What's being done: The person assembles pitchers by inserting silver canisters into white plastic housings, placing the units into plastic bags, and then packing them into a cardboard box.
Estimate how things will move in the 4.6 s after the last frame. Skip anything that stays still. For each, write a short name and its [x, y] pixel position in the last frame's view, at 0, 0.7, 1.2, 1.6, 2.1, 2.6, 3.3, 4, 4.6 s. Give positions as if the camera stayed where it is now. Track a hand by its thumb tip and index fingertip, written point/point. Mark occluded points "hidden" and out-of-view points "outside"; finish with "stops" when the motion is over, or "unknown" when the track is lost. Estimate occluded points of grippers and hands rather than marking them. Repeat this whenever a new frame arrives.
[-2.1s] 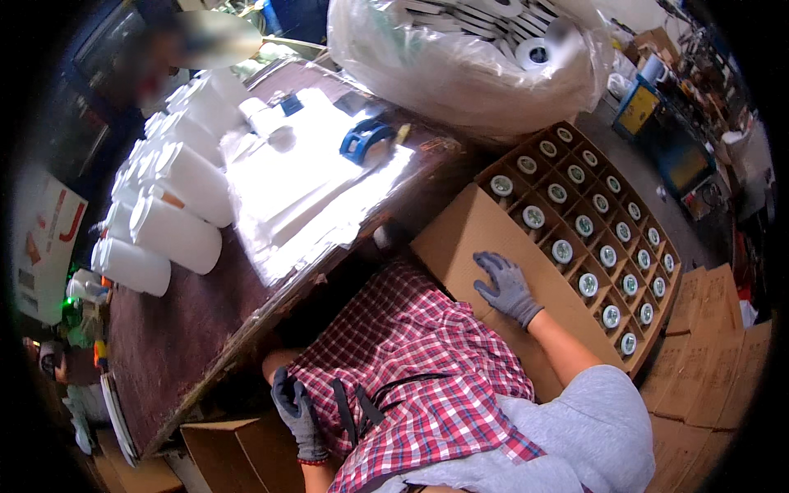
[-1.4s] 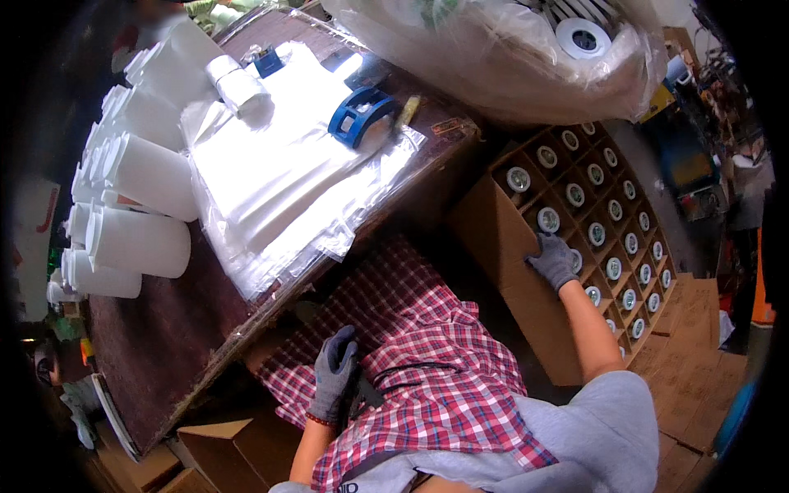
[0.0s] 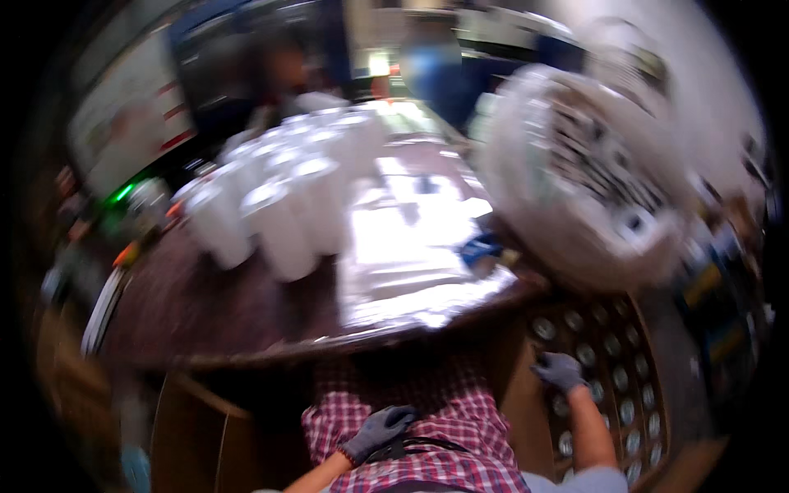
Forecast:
large clear bag of white discs: [586, 179] [594, 178] [590, 181] [584, 185] [584, 182] [583, 202] [588, 184] [599, 174] [564, 201]
cardboard box with dividers and flap: [579, 382] [593, 347] stops
left hand: [413, 419]/[414, 410] [509, 240]/[505, 188] [526, 219]/[518, 193] [488, 203]/[483, 197] [518, 220]/[513, 211] [510, 207]/[506, 202] [502, 177]/[499, 156] [530, 259]/[535, 222] [303, 200]/[270, 159]
right hand: [538, 364]/[547, 359] [611, 263]/[624, 220] [601, 253]/[616, 244] [555, 266]/[568, 254] [581, 249]/[594, 240] [576, 249]/[591, 234] [540, 261]/[554, 246] [601, 265]/[609, 252] [620, 188]/[606, 180]

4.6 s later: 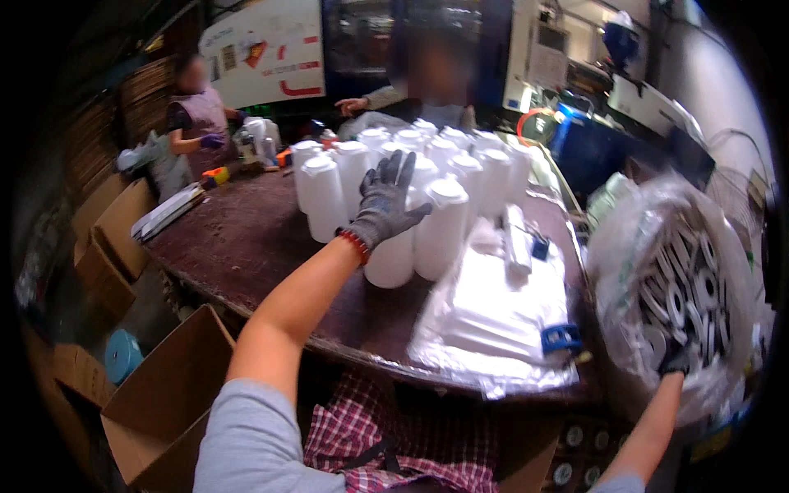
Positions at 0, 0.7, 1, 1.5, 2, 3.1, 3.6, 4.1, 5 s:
white pitcher with wooden handle: [390, 246] [346, 279] [316, 341] [360, 418] [373, 418] [324, 422] [341, 419] [347, 416] [350, 419]
silver glass canister: [561, 469] [561, 469] [561, 469] [561, 469] [586, 460] [377, 432] [412, 448] [415, 448] hidden
left hand: [423, 213]/[407, 159] [330, 257]/[325, 223] [258, 306]/[253, 282] [305, 388]/[323, 385] [320, 393]/[331, 384] [277, 386]/[291, 385] [300, 377]/[310, 365] [304, 377]/[316, 374] [299, 393]/[314, 392]
right hand: [692, 325]/[685, 311] [694, 345]/[690, 336] [595, 446]/[604, 436] [557, 473]/[573, 460] [581, 465]/[593, 451] [367, 403]/[364, 397] [441, 386]/[445, 379] [455, 456]/[471, 422] [380, 442]/[382, 402]

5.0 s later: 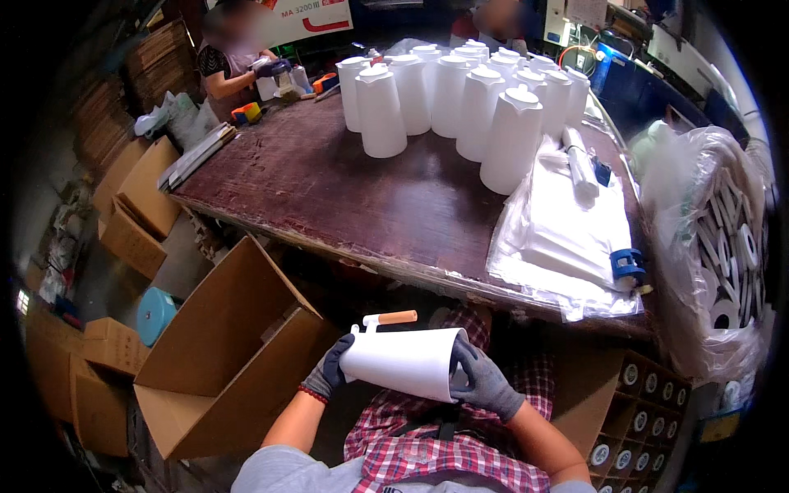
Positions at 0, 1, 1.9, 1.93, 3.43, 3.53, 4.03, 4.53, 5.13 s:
white pitcher with wooden handle: [404, 362] [397, 357] [407, 357] [408, 358] [418, 357] [420, 359] [434, 344] [435, 352] [430, 346]
white ring-shaped base disc: hidden hidden [732, 268] [732, 269] [476, 360] [479, 364] [498, 344] [498, 350] [495, 337]
left hand: [350, 336]/[367, 334] [355, 330]/[370, 328] [359, 331]/[371, 332] [357, 332]/[370, 332] [356, 335]/[372, 332] [356, 334]/[373, 330] [368, 335]/[383, 325] [365, 336]/[386, 333] [361, 336]/[382, 329]
right hand: [449, 389]/[453, 340] [451, 384]/[452, 343] [728, 294]/[739, 277] [726, 296]/[738, 274] [470, 338]/[470, 304] [473, 349]/[473, 306] [487, 330]/[493, 288] [493, 353]/[492, 299] [477, 353]/[495, 292]

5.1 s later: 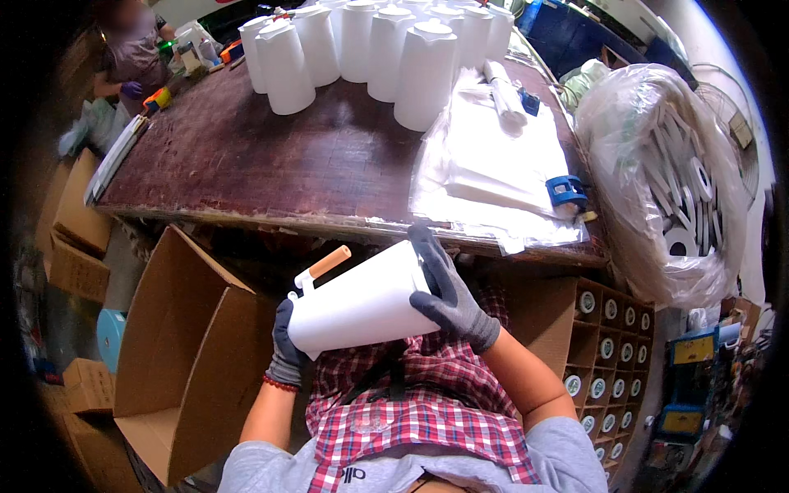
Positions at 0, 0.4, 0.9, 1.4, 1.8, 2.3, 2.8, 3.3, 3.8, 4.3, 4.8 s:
white pitcher with wooden handle: [361, 302] [350, 328] [353, 302] [422, 342] [389, 320] [397, 297] [455, 333] [416, 313] [401, 306] stops
white ring-shaped base disc: [425, 281] [413, 313] hidden hidden hidden [445, 303] [438, 275] [432, 248] hidden hidden hidden
thin clear plastic bag: hidden hidden hidden hidden hidden hidden hidden [502, 159] [486, 158] [411, 187] [374, 262]
left hand: [291, 304]/[312, 292] [294, 312]/[312, 307] [258, 283]/[299, 270] [372, 438]/[436, 461] [318, 367]/[287, 232] [307, 275]/[335, 268] [381, 409]/[442, 409] [411, 259]/[420, 239] [384, 239]/[392, 236] [344, 227]/[345, 210] [317, 288]/[323, 285]
right hand: [409, 301]/[418, 233] [411, 367]/[397, 263] [469, 340]/[475, 197] [460, 267]/[430, 270] [479, 257]/[455, 258] [473, 320]/[449, 304] [493, 276]/[474, 273] [459, 212]/[446, 208] [477, 169]/[470, 171] [462, 216]/[451, 209] [428, 316]/[425, 303]

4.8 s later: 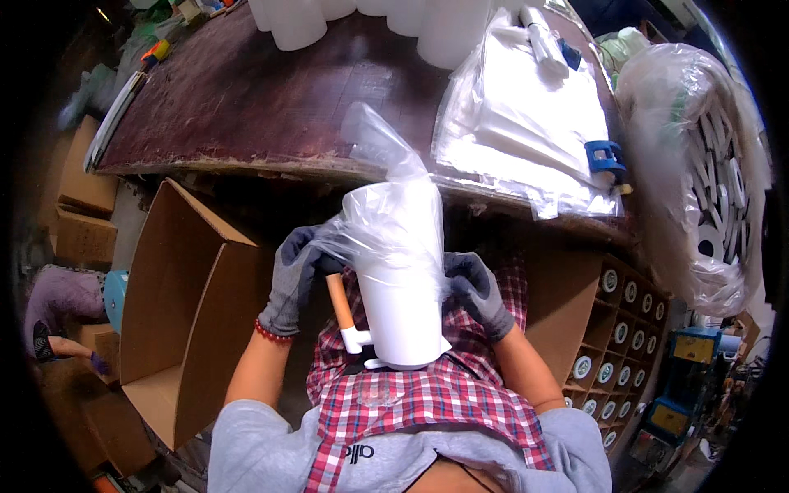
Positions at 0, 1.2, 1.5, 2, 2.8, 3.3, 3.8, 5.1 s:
white pitcher with wooden handle: [398, 279] [304, 228] [221, 96] [194, 59] stops
white pitcher with wooden handle: [293, 18] [293, 18] [293, 18] [293, 18] [281, 38] [345, 210] [376, 265] [328, 275]
silver glass canister: [609, 280] [609, 280] [609, 280] [609, 280] [609, 280] [634, 280] [485, 293] [369, 275]
thin clear plastic bag: [388, 216] [304, 196] [211, 85] [191, 57] stops
left hand: [323, 242]/[329, 239] [245, 190]/[255, 170] [164, 102]/[173, 94] [190, 24]/[178, 33] outside [253, 200]/[264, 163] [303, 228]/[325, 217] [260, 247]/[288, 235]
right hand: [446, 279]/[443, 263] [655, 231]/[652, 217] [700, 211]/[707, 202] [694, 232]/[703, 222] [592, 295]/[602, 282] [634, 291]/[643, 276] [473, 297]/[464, 278] [383, 292]/[389, 243]

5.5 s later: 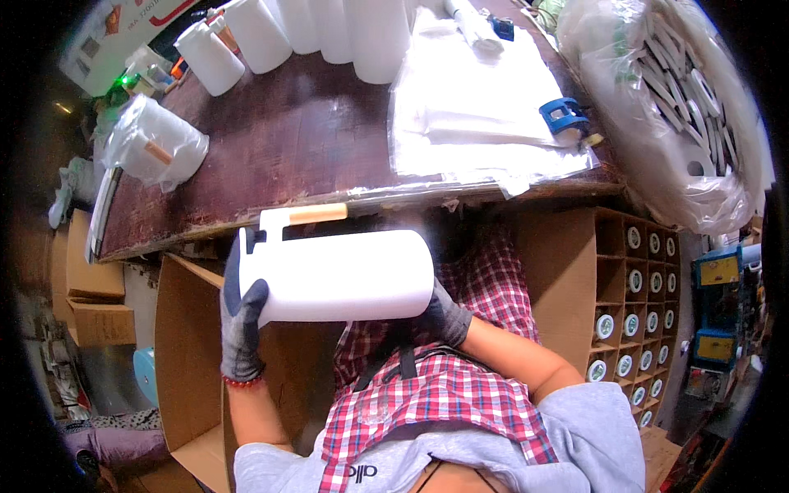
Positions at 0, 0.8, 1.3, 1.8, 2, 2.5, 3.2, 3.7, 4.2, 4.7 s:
white pitcher with wooden handle: [339, 276] [294, 153] [305, 145] [289, 159] [288, 148] [305, 142] stops
silver glass canister: [403, 275] [470, 239] [475, 255] [515, 245] [536, 245] [525, 257] [445, 272] [410, 268] [449, 288] [450, 287]
small white gasket ring: hidden hidden hidden hidden hidden [446, 195] [352, 255] [316, 247] [367, 288] [365, 268]
left hand: [265, 284]/[254, 236] [207, 161]/[234, 151] [241, 112]/[235, 99] [336, 201]/[335, 193] [346, 186]/[341, 182] [463, 202]/[469, 177] [373, 290]/[355, 269] [332, 285]/[321, 267] [359, 313]/[356, 294] [354, 286]/[334, 234]
right hand: [387, 291]/[382, 263] [528, 243]/[487, 230] [531, 254]/[493, 238] [573, 240]/[522, 217] [580, 256]/[552, 225] [564, 280]/[541, 254] [504, 283]/[490, 242] [471, 280]/[444, 245] [521, 324]/[505, 247] [503, 332]/[516, 246]

